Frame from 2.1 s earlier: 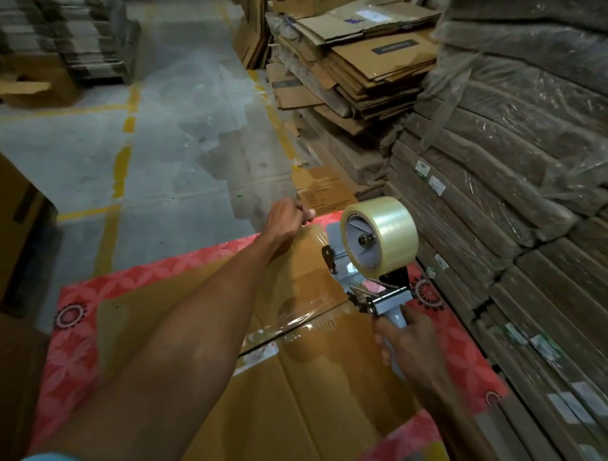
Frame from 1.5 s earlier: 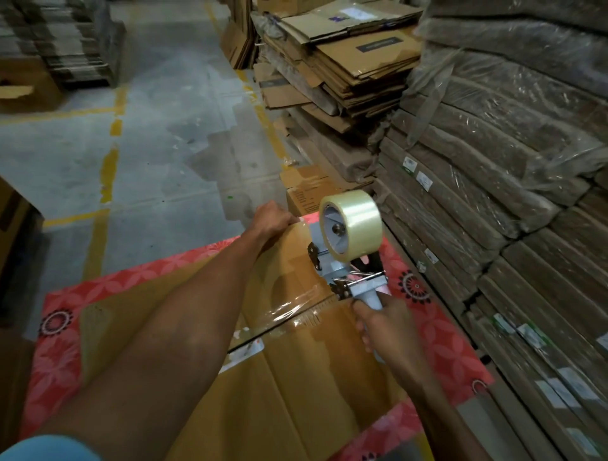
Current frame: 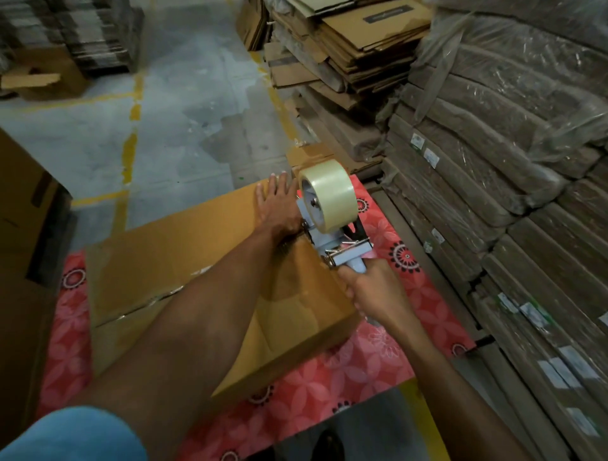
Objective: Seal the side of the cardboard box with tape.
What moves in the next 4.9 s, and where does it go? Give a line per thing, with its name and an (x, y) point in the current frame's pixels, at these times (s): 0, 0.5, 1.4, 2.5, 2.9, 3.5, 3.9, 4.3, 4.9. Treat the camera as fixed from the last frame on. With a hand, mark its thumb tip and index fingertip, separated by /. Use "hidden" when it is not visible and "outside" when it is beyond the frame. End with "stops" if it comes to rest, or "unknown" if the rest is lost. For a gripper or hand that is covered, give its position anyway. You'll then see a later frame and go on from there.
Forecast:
handheld tape dispenser with clear tape roll: (333, 221) (370, 275) (402, 321) (435, 322) (395, 297) (407, 297) stops
left hand: (301, 218)/(291, 174) (315, 196)/(296, 174) (345, 234)/(331, 227) (367, 299)/(360, 269) (383, 324)/(367, 288) (282, 182)/(283, 176) (284, 176)/(287, 183) (296, 183)/(292, 191) (301, 218)/(304, 196)
right hand: (339, 269)/(344, 284) (377, 340)/(382, 358) (418, 400)/(429, 416) (413, 367)/(407, 385) (391, 336)/(414, 332) (289, 198)/(287, 183) (283, 195)/(289, 175) (301, 234)/(307, 211) (300, 230)/(306, 206)

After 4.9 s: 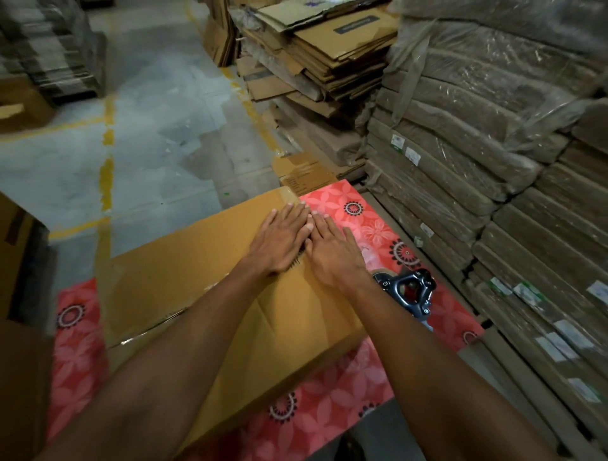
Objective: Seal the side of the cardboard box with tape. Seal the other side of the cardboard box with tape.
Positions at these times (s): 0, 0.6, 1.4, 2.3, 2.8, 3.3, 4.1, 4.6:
brown cardboard box: (231, 302) (225, 314) (223, 323) (233, 363) (248, 371) (246, 340) (241, 339) (241, 339)
handheld tape dispenser with clear tape roll: (410, 293) (410, 293) (410, 293) (410, 293) (398, 285) (400, 290) (406, 189) (392, 200)
left hand: (308, 227)/(307, 205) (337, 272)/(339, 243) (175, 261)/(162, 235) (247, 361)/(245, 346) (349, 332)/(342, 288) (368, 284)/(358, 284) (344, 204)/(346, 214) (331, 221)/(336, 223)
right hand: (308, 239)/(311, 214) (338, 290)/(345, 257) (233, 381)/(317, 350) outside/(276, 396) (419, 328)/(411, 321) (400, 326)/(401, 332) (379, 255)/(374, 245) (368, 268)/(370, 256)

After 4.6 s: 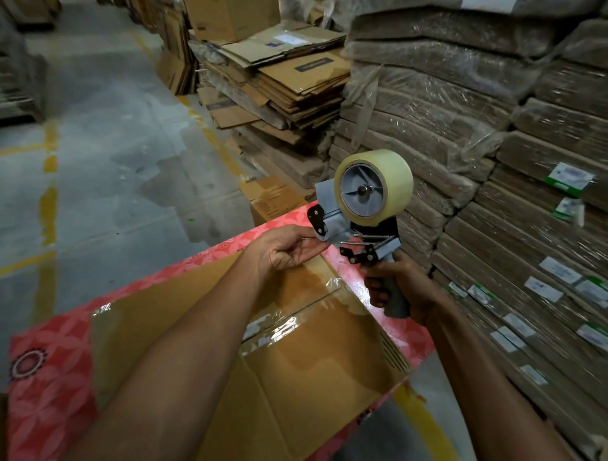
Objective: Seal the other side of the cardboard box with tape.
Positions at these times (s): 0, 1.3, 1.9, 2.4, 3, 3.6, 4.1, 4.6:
brown cardboard box: (252, 354) (249, 348) (245, 343) (246, 345) (242, 332) (258, 343) (260, 344) (269, 354)
handheld tape dispenser with clear tape roll: (366, 217) (333, 252) (312, 229) (359, 279) (346, 257) (389, 292) (433, 342) (427, 349)
left hand: (322, 237)/(327, 239) (281, 231)/(282, 235) (283, 231)/(286, 225) (301, 222)/(289, 218) (309, 246)/(298, 215) (352, 277)/(345, 251) (364, 274)/(347, 265) (397, 305)/(379, 309)
right hand: (364, 275)/(363, 265) (341, 295)/(340, 300) (326, 271)/(328, 276) (387, 338)/(395, 340) (385, 317)/(392, 322) (430, 367)/(436, 371) (481, 435)/(484, 430) (444, 421)/(455, 425)

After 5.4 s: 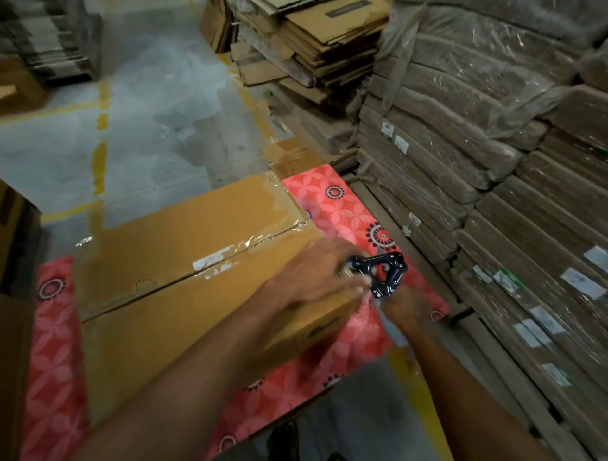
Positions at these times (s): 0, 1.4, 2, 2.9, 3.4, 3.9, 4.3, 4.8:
brown cardboard box: (214, 290) (209, 279) (217, 287) (223, 302) (218, 310) (217, 309) (219, 295) (222, 300)
left hand: (370, 278)/(359, 252) (283, 191)/(288, 180) (309, 245)/(312, 220) (300, 273)/(286, 239) (208, 368)/(192, 318) (185, 326)/(171, 285) (143, 334)/(112, 301) (141, 333)/(95, 310)
right hand: (378, 296)/(386, 303) (283, 215)/(290, 191) (311, 267)/(320, 233) (317, 320)/(364, 298) (313, 310)/(354, 295) (185, 333)/(176, 298) (271, 258)/(274, 226) (288, 263)/(301, 229)

